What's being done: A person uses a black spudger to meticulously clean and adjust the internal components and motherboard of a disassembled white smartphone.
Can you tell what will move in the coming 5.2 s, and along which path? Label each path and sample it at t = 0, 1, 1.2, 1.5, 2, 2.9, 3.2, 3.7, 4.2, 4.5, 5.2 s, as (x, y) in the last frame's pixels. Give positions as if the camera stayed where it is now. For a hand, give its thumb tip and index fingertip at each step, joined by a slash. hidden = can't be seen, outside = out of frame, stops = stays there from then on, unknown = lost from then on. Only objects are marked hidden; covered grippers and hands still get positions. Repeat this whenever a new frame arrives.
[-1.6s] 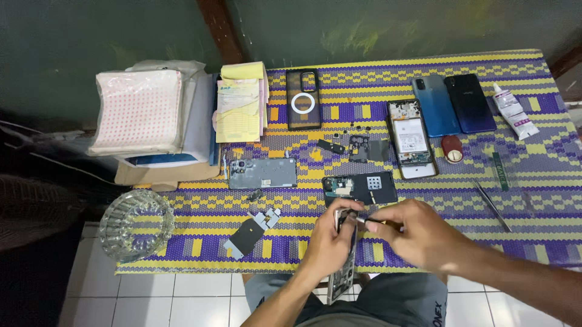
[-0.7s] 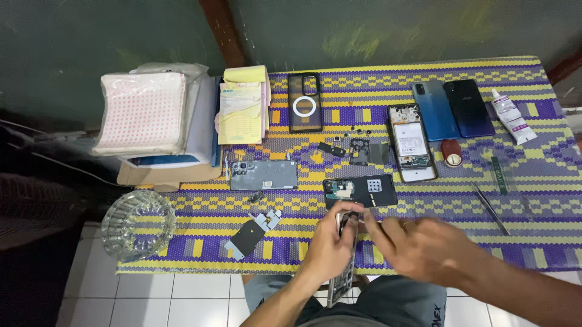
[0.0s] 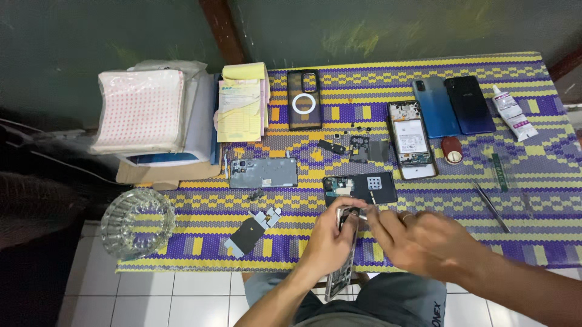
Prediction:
disassembled white smartphone: (343, 256) (346, 258) (353, 255) (340, 234) (347, 236) (341, 208) (359, 220) (346, 242) (338, 238) (338, 237) (334, 235)
black spudger tool: (366, 216) (377, 219) (383, 222) hidden hidden (406, 252) (438, 220) (396, 221) (379, 223) (378, 223) (382, 229)
left hand: (352, 216)/(365, 204) (358, 223)/(370, 210) (360, 217)/(369, 205) (334, 200)/(334, 185) (338, 204)/(339, 189) (307, 194)/(305, 171) (323, 245)/(338, 213) (342, 249)/(344, 223) (333, 246)/(335, 221) stops
right hand: (389, 223)/(371, 210) (374, 223)/(398, 241) (376, 227)/(371, 220) (418, 188)/(427, 188) unknown

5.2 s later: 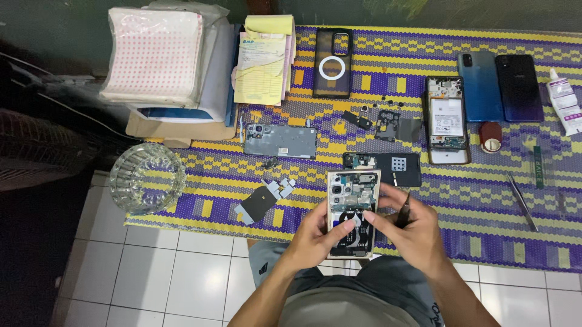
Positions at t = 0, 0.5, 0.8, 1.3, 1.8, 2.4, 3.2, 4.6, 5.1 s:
disassembled white smartphone: (352, 214) (351, 213) (358, 208) (359, 208) (359, 209) (359, 208) (364, 213) stops
black spudger tool: (404, 213) (401, 217) (387, 211) (381, 210) (389, 211) (392, 216) (411, 210) (409, 221) (408, 213)
left hand: (352, 223)/(355, 198) (351, 220)/(354, 198) (353, 218)/(354, 199) (358, 217)/(357, 201) (370, 219)/(354, 186) (371, 214)/(356, 185) (370, 220)/(359, 191) stops
right hand: (369, 216)/(377, 185) (371, 215)/(371, 206) (375, 211)/(373, 205) (391, 215)/(378, 202) (389, 209)/(379, 207) (387, 211)/(378, 202) (374, 216)/(374, 204) (374, 211)/(378, 209) (371, 215)/(383, 189)

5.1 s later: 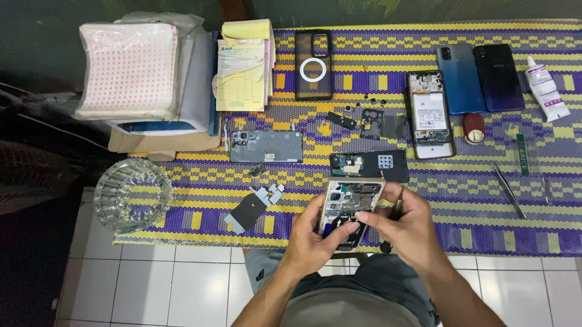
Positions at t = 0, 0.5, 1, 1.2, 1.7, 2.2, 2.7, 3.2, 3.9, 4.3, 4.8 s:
disassembled white smartphone: (349, 215) (347, 218) (339, 223) (338, 218) (302, 219) (202, 232) (246, 223) (254, 230) (300, 210) (332, 209) (336, 209)
black spudger tool: (396, 212) (391, 207) (380, 213) (384, 208) (376, 206) (343, 168) (313, 133) (301, 112) (377, 162) (401, 194) (389, 195)
black and grey shield plate: (253, 209) (253, 209) (253, 209) (253, 209) (253, 209) (249, 209) (279, 214) stops
small metal connector piece: (293, 126) (293, 126) (293, 126) (293, 126) (293, 126) (293, 126) (293, 126) (293, 129) (342, 173) (361, 198) (351, 199)
left hand: (354, 225)/(344, 196) (351, 225)/(341, 196) (336, 231)/(326, 201) (335, 224)/(324, 193) (290, 207)/(290, 197) (184, 224)/(180, 210) (236, 211)/(230, 197) (241, 217)/(245, 204) (301, 211)/(292, 183) (336, 209)/(327, 181) (302, 194)/(317, 182)
right hand: (360, 216)/(371, 189) (358, 213)/(364, 206) (355, 215)/(368, 221) (356, 211)/(361, 206) (350, 206)/(346, 199) (270, 204)/(277, 187) (296, 139)/(298, 137) (291, 122)/(289, 124) (343, 169)/(344, 163) (366, 199)/(365, 192) (355, 202)/(355, 193)

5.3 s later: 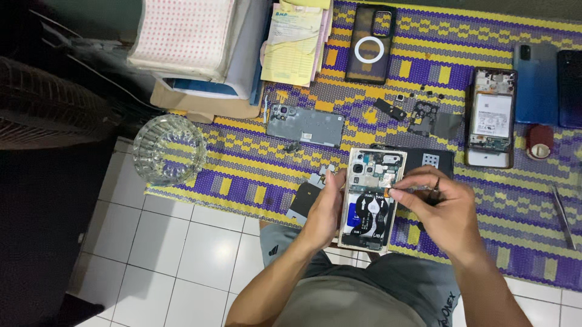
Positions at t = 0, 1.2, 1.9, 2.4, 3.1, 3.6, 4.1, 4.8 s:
black spudger tool: (435, 193) (440, 206) (437, 203) (436, 200) (436, 205) (434, 203) (432, 193) (436, 190)
small metal connector piece: (390, 191) (394, 200) (391, 204) (391, 204) (391, 206) (391, 203) hidden hidden
left hand: (329, 173)/(367, 166) (393, 215)/(379, 180) (393, 215)/(376, 185) (394, 217)/(376, 186) (390, 212)/(376, 182) (390, 212)/(375, 182) (362, 185)/(373, 174) (360, 184)/(375, 168)
right hand: (396, 193)/(397, 188) (401, 199)/(407, 192) (397, 201)/(404, 183) (398, 206)/(399, 190) (398, 205)/(403, 196) (396, 199)/(404, 192) (398, 189)/(401, 179) (399, 183)/(402, 170)

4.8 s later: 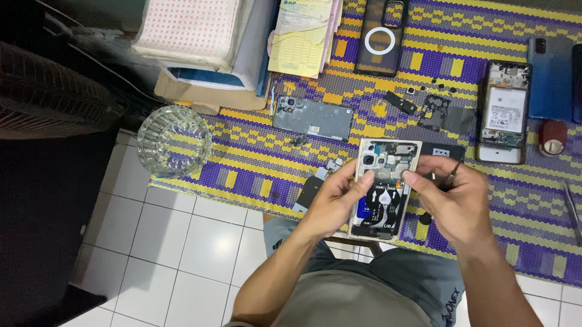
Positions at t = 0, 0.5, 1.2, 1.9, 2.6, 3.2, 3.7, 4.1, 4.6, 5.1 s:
disassembled white smartphone: (384, 189) (383, 186) (374, 160) (363, 146) (360, 153) (365, 166) (363, 165) (360, 165) (361, 164) (365, 165)
black spudger tool: (447, 183) (443, 175) (459, 174) (422, 214) (417, 216) (394, 207) (390, 204) (393, 204) (398, 205) (403, 208)
left hand: (370, 176)/(385, 160) (371, 175)/(379, 155) (355, 165)/(381, 151) (340, 151)/(373, 140) (343, 161)/(370, 151) (356, 181)/(363, 164) (352, 178)/(368, 165) (345, 177)/(365, 160) (359, 186)/(366, 164) (381, 202)/(374, 170)
right hand: (409, 176)/(412, 163) (408, 168)/(407, 159) (448, 173)/(442, 142) (426, 223)/(420, 207) (416, 220)/(412, 204) (397, 218)/(394, 203) (398, 223)/(388, 188) (409, 224)/(389, 198) (406, 222)/(396, 197) (410, 214)/(395, 201)

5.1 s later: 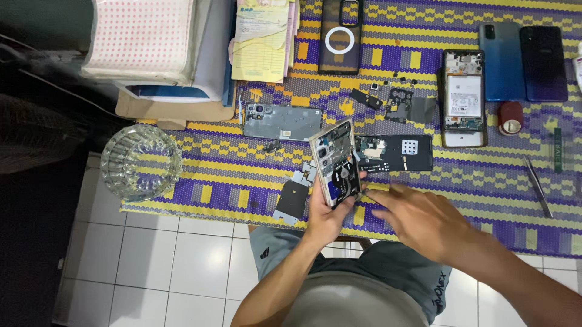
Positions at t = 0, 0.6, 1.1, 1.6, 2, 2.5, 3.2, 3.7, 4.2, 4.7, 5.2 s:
black spudger tool: (378, 204) (384, 208) (383, 207) (406, 210) (418, 216) (391, 223) (371, 213) stops
left hand: (356, 200)/(346, 169) (360, 200)/(354, 172) (360, 201)/(352, 168) (356, 200)/(340, 166) (349, 201)/(336, 164) (320, 176)/(327, 156) (328, 183)/(336, 166) (327, 182)/(335, 167) (328, 184)/(335, 167) (331, 184)/(339, 170) (334, 188)/(342, 174)
right hand: (384, 209)/(370, 197) (378, 209)/(358, 194) (373, 208)/(359, 188) (391, 213)/(379, 195) (408, 221)/(391, 194) (393, 231)/(388, 214) (382, 228)/(377, 212) (375, 214)/(378, 220) (375, 215)/(376, 212) (384, 229)/(380, 216) (377, 221)/(372, 212)

